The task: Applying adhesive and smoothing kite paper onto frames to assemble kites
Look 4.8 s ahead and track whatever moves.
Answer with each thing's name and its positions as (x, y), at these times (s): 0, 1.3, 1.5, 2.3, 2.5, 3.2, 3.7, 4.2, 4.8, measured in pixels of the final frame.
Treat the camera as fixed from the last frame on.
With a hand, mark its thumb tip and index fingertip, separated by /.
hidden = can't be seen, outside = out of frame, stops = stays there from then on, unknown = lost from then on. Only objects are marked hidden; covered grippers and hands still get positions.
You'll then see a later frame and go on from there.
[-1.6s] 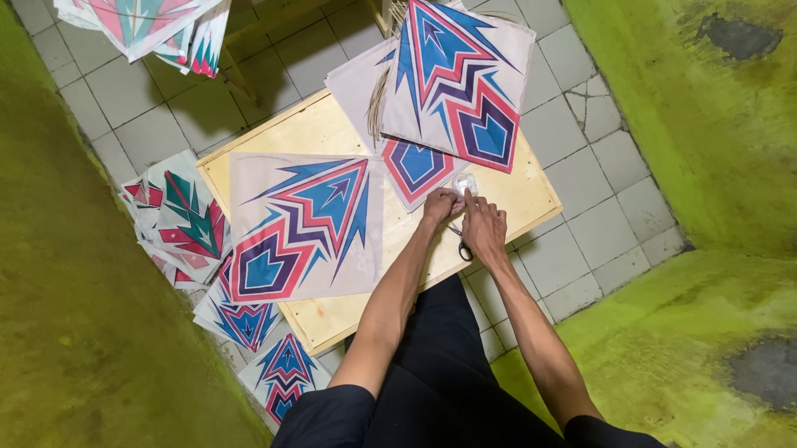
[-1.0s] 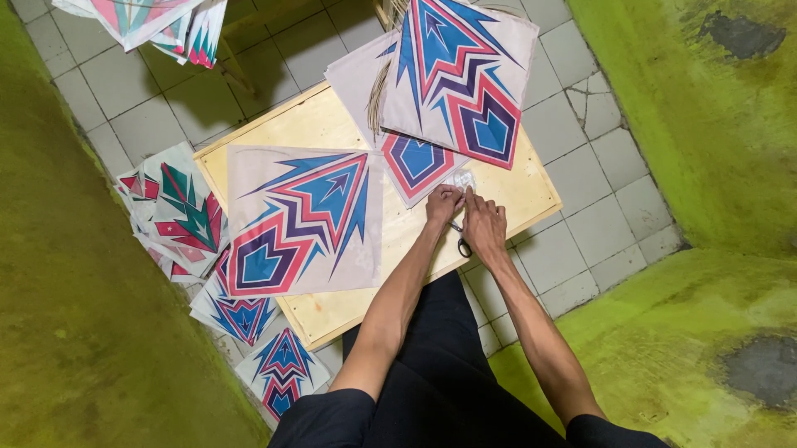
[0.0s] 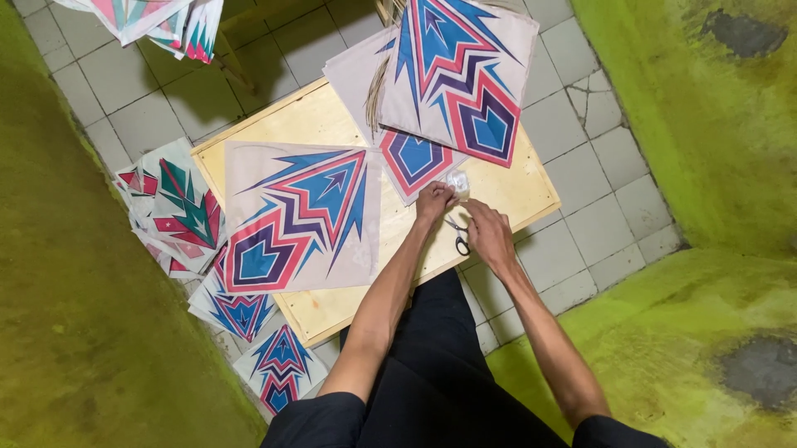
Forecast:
left hand: (455, 188)/(453, 188) (382, 249)/(388, 252) (373, 262)/(380, 264) (365, 268)/(377, 271) (364, 268)/(376, 271) (359, 268)/(373, 272) (364, 268)/(375, 272) (372, 270)/(381, 272) (385, 271)/(392, 271)
right hand: (469, 222)/(458, 204) (453, 232)/(464, 221) (446, 234)/(453, 229) (424, 239)/(426, 242) (414, 251)/(420, 249) (429, 239)/(429, 258) (424, 249)/(435, 274) (418, 251)/(425, 270) (400, 267)/(407, 274)

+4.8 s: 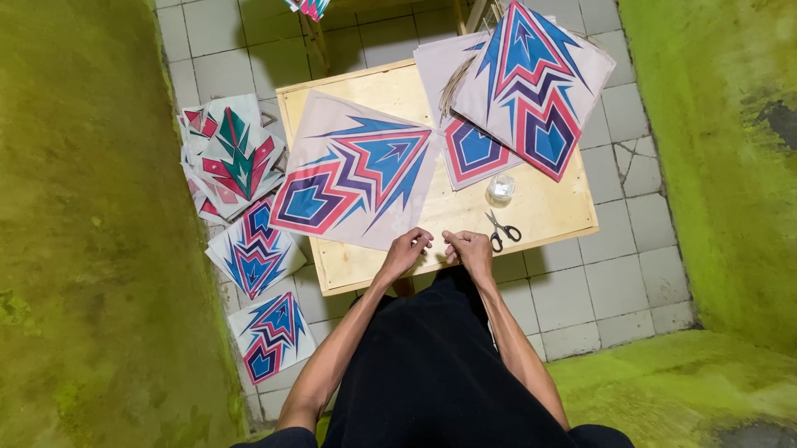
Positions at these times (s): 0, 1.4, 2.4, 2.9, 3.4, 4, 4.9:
right hand: (443, 235)/(446, 245) (458, 233)/(450, 241) (458, 228)/(452, 239) (468, 227)/(465, 240) (467, 235)/(469, 247) (451, 236)/(452, 235) (458, 247)/(455, 219)

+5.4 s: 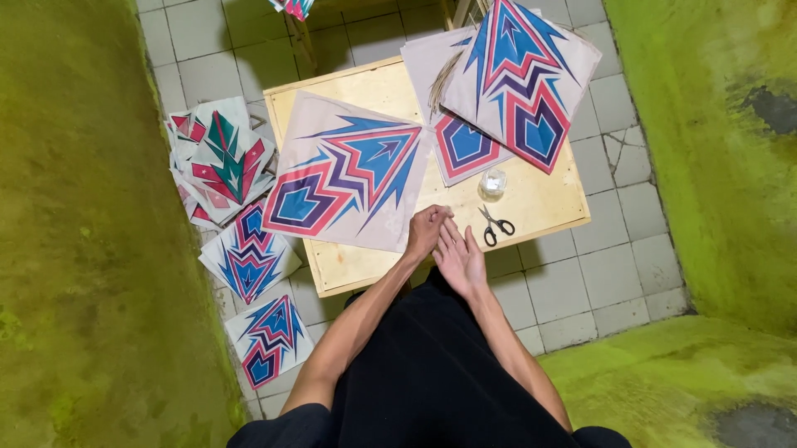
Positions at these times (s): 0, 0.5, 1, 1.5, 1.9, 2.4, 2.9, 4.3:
left hand: (447, 212)/(453, 214) (467, 225)/(481, 232) (452, 221)/(469, 225) (435, 203)/(455, 206) (431, 210)/(446, 217) (427, 210)/(432, 227) (430, 216)/(440, 224) (426, 211)/(437, 209)
right hand: (468, 225)/(443, 216) (493, 232)/(474, 226) (450, 211)/(441, 223) (434, 249)/(436, 218) (441, 255)/(432, 219) (434, 256)/(435, 228) (431, 258)/(436, 230) (434, 251)/(425, 216)

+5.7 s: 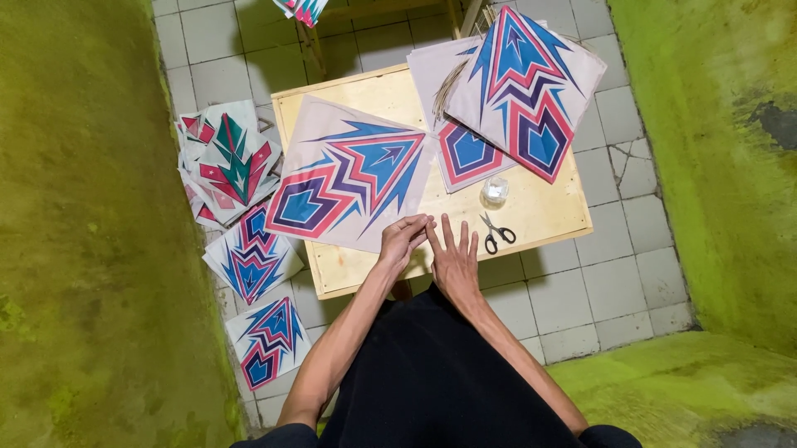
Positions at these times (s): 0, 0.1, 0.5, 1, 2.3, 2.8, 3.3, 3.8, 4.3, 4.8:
left hand: (426, 219)/(427, 215) (425, 218)/(423, 216) (435, 242)/(433, 247) (418, 233)/(426, 227) (403, 267)/(401, 249) (411, 270)/(408, 252) (406, 267)/(407, 245) (409, 257)/(411, 236) (410, 247)/(411, 228) (412, 231)/(411, 214)
right hand: (437, 262)/(426, 224) (436, 261)/(425, 224) (432, 250)/(436, 252) (427, 249)/(422, 238) (403, 240)/(415, 254) (395, 237)/(413, 256) (398, 230)/(416, 241) (399, 218)/(419, 232) (402, 208)/(417, 217) (400, 201)/(414, 207)

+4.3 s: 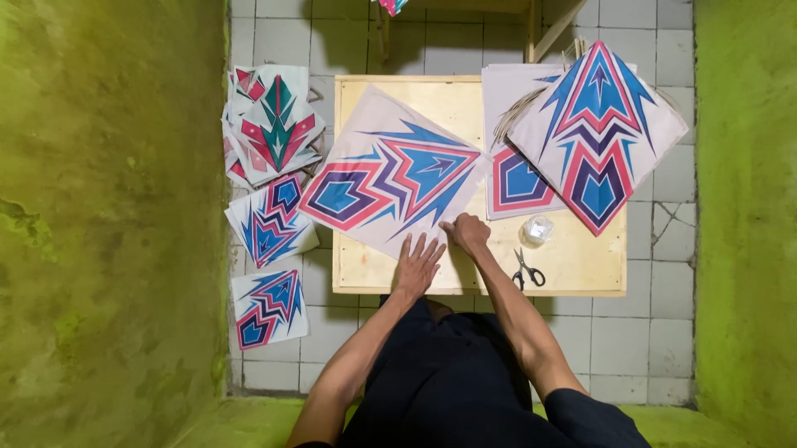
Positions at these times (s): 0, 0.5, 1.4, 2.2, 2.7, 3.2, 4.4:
left hand: (441, 266)/(446, 247) (448, 252)/(449, 233) (437, 245)/(439, 226) (403, 200)/(393, 180) (404, 203)/(394, 179) (404, 204)/(394, 181) (381, 210)/(369, 188)
right hand: (441, 224)/(453, 237) (441, 217)/(453, 226) (443, 189)/(442, 175) (411, 200)/(411, 172) (404, 199)/(409, 173) (425, 193)/(436, 164) (420, 194)/(426, 166)

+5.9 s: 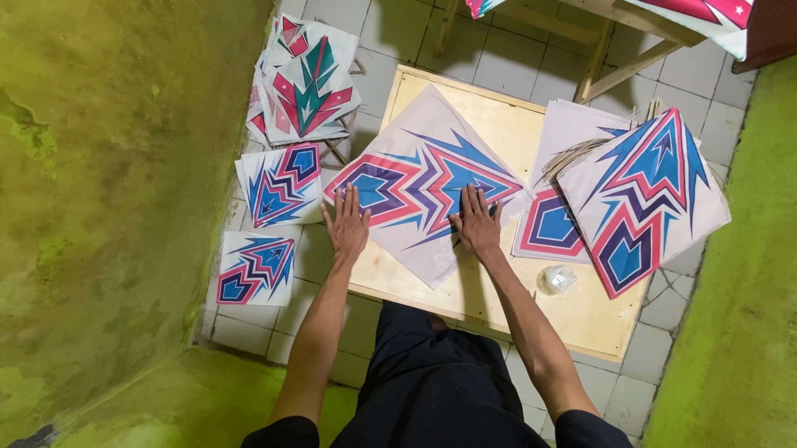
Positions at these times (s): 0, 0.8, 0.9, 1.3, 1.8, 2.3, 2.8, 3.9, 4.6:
pale kite with blue, pink and purple arrow pattern: (426, 184) (424, 185) (423, 184) (421, 184) (412, 176) (420, 212) (435, 193) (427, 211) (427, 210)
left hand: (369, 210)/(355, 187) (336, 188)/(327, 186) (335, 190)/(328, 188) (340, 189)/(331, 189) (315, 175)/(311, 174) (356, 140)/(348, 134) (413, 83)/(402, 64) (397, 301)/(390, 292) (400, 302)/(391, 294)
right hand: (449, 213)/(462, 188) (459, 208)/(469, 182) (474, 203)/(486, 176) (502, 197)/(516, 173) (514, 185)/(526, 175) (500, 222)/(505, 211) (488, 244)/(489, 237) (458, 267)/(461, 260) (462, 267)/(464, 265)

